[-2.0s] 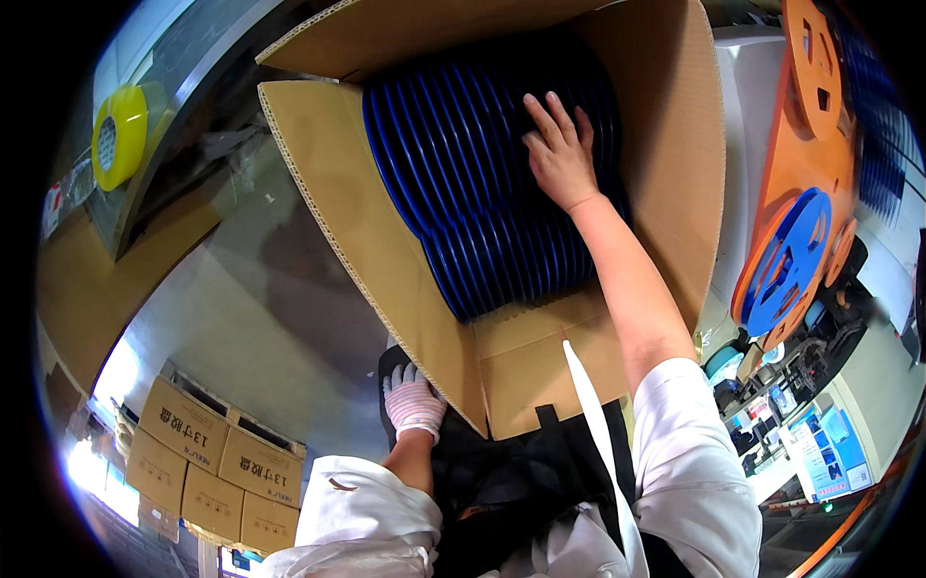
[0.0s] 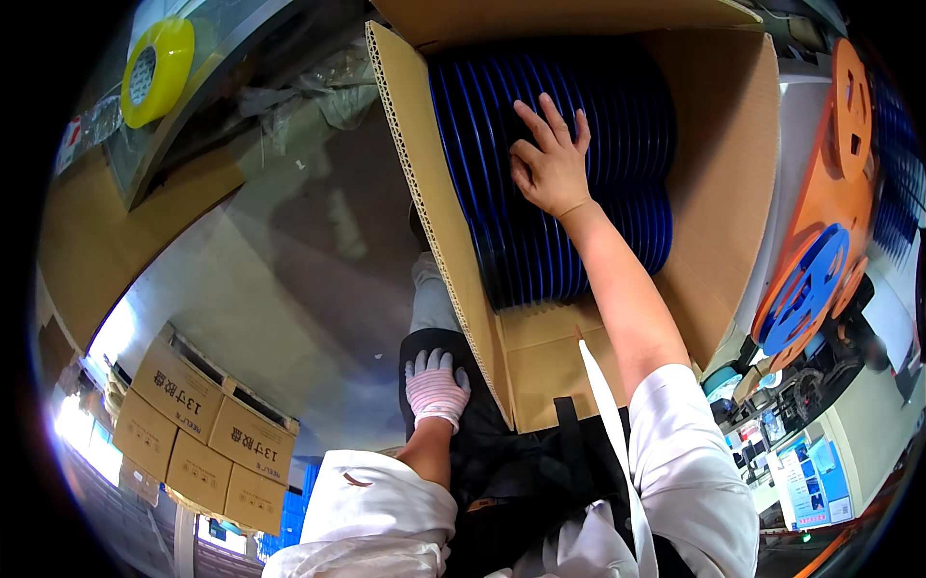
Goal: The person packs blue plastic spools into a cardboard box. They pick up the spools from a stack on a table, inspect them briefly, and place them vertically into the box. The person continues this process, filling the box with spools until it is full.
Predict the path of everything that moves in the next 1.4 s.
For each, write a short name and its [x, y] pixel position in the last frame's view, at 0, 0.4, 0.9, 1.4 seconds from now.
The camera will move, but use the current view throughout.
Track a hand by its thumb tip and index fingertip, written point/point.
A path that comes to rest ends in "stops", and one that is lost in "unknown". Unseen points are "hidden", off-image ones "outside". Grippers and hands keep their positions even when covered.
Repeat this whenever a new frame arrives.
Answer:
right hand: [516, 161]/[520, 157] [505, 164]/[500, 166] [488, 167]/[490, 161] [589, 251]/[593, 227]

